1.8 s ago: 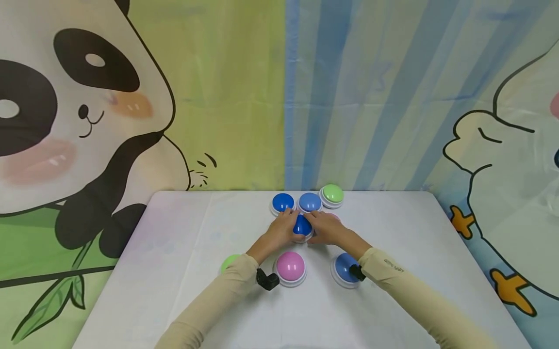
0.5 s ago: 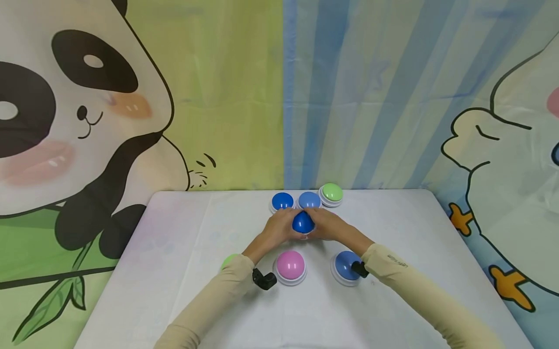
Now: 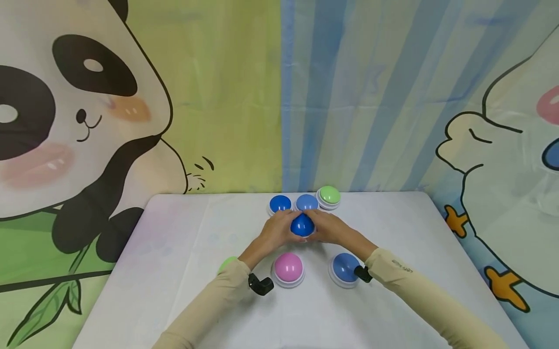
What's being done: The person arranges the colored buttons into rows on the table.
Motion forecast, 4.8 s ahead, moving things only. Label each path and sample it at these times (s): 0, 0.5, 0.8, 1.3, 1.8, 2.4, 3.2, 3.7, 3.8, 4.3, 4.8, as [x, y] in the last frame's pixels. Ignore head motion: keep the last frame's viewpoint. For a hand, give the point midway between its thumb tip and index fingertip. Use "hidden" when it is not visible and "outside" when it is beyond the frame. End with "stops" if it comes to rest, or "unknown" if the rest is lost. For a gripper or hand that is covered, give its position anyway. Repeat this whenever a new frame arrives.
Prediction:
dark blue button: [302, 227] [301, 236] [302, 243] [305, 255] [311, 261] [330, 266] [366, 266] [388, 264] [390, 263] [399, 265] [399, 274]
left hand: [303, 227] [302, 237] [303, 244] [307, 257] [314, 264] [333, 269] [368, 268] [390, 266] [392, 265] [399, 267] [398, 277]
right hand: [301, 226] [300, 238] [301, 246] [306, 259] [313, 265] [333, 271] [368, 271] [389, 269] [391, 268] [398, 269] [398, 279]

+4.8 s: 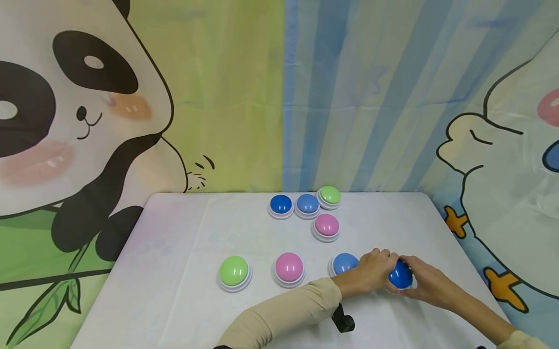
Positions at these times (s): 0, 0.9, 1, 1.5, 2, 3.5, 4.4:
dark blue button: [400, 274] [396, 274] [396, 274] [395, 273] [389, 271] stops
left hand: [399, 277] [395, 276] [394, 276] [393, 276] [380, 254] [277, 207] [276, 204]
right hand: [398, 279] [392, 277] [392, 277] [391, 277] [385, 259] [280, 208] [279, 204]

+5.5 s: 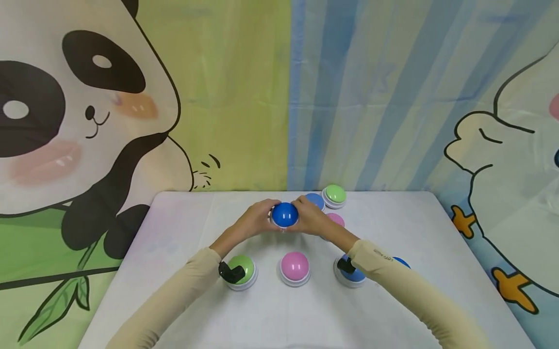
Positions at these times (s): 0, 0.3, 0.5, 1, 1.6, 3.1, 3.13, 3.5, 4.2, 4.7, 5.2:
dark blue button: [285, 215] [285, 238] [285, 247] [262, 250] [241, 279] [236, 313] [236, 314] [237, 315] [241, 319] stops
left hand: [280, 218] [280, 241] [279, 250] [257, 252] [236, 282] [233, 317] [233, 317] [233, 317] [227, 278] [256, 250] [278, 210]
right hand: [284, 219] [283, 243] [282, 251] [261, 254] [242, 282] [233, 319] [233, 319] [234, 319] [264, 299] [277, 272] [301, 216]

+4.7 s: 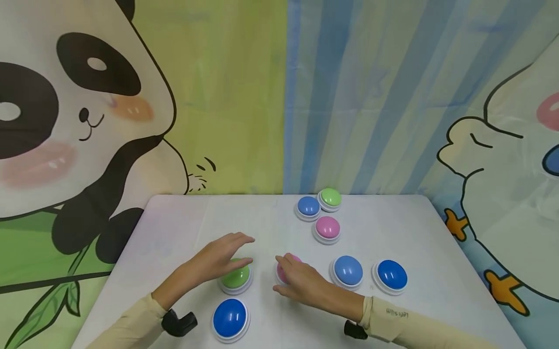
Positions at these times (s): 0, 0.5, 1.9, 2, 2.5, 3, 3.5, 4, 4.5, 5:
light blue button: [308, 207] [308, 207] [306, 208] [305, 208] [289, 204] [285, 207] [286, 212] [285, 227] [286, 249] [288, 277]
left hand: [251, 253] [274, 213] [302, 214] [301, 213] [285, 210] [281, 213] [280, 216] [278, 231] [279, 254] [281, 281]
right hand: [272, 275] [297, 219] [306, 209] [305, 210] [289, 208] [284, 209] [285, 215] [284, 231] [284, 254] [284, 281]

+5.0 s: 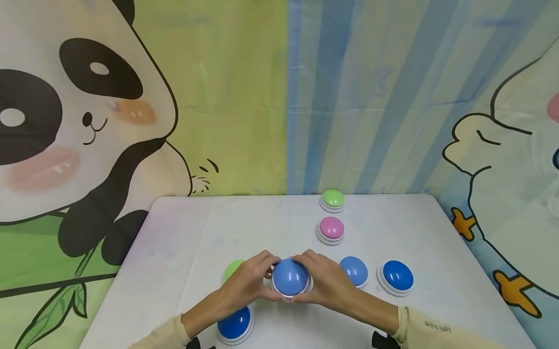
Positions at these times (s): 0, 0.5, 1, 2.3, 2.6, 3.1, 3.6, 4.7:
light blue button: [290, 278] [289, 290] [295, 298] [294, 315] stops
left hand: [283, 283] [283, 295] [289, 307] [290, 320] [290, 320] [290, 318] [287, 316] [303, 238]
right hand: [286, 282] [287, 295] [292, 304] [293, 321] [294, 321] [294, 320] [297, 319] [315, 230]

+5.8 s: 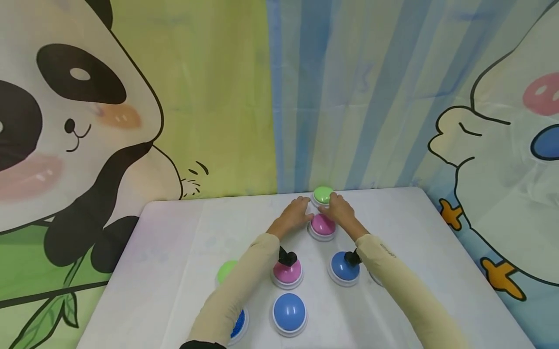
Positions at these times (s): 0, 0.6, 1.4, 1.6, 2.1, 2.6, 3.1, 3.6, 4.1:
pink button: [322, 226] [320, 225] [315, 232] [316, 234] [328, 250] [344, 257] [351, 289] [355, 304] [355, 308]
left hand: [310, 209] [317, 230] [310, 235] [311, 239] [322, 255] [338, 261] [344, 297] [349, 312] [347, 315]
right hand: [325, 205] [321, 229] [314, 236] [315, 239] [327, 256] [343, 262] [347, 297] [352, 312] [350, 317]

